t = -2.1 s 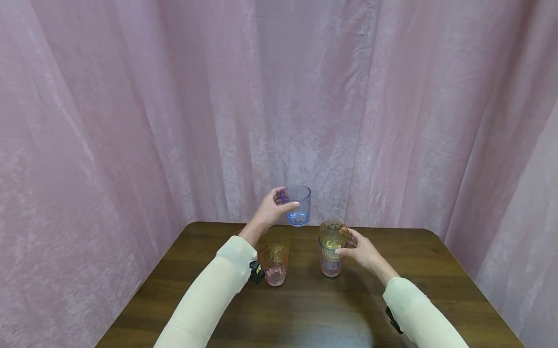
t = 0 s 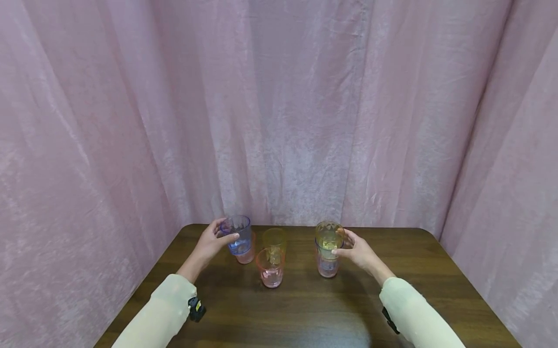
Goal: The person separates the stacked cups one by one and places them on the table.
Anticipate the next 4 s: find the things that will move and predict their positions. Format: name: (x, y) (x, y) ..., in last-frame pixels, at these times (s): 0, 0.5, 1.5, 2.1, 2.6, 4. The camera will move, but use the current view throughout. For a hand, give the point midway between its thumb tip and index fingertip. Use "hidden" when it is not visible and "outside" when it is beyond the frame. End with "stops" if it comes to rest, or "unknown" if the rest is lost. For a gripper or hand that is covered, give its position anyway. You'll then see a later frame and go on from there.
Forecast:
blue translucent cup: (239, 236) (234, 246) (238, 264) stops
left hand: (230, 226) (226, 236) (231, 256) (231, 260) (226, 243) (312, 221)

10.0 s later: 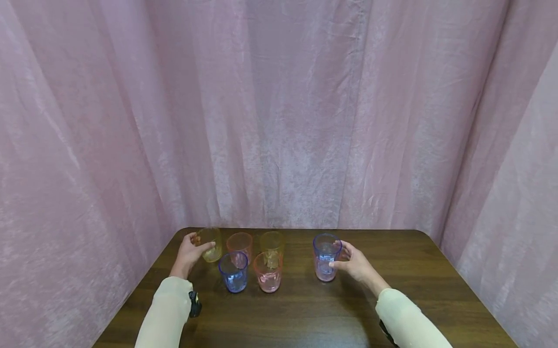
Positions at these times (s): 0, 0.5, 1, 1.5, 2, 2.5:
left hand: (203, 237) (205, 243) (203, 233) (212, 214) (242, 200) (282, 202)

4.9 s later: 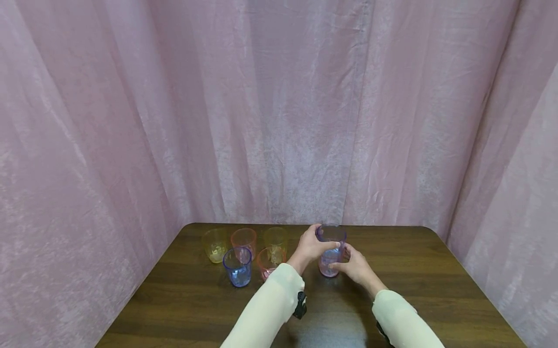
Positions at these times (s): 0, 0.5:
blue translucent cup: (330, 245) (322, 226)
left hand: (326, 233) (316, 214)

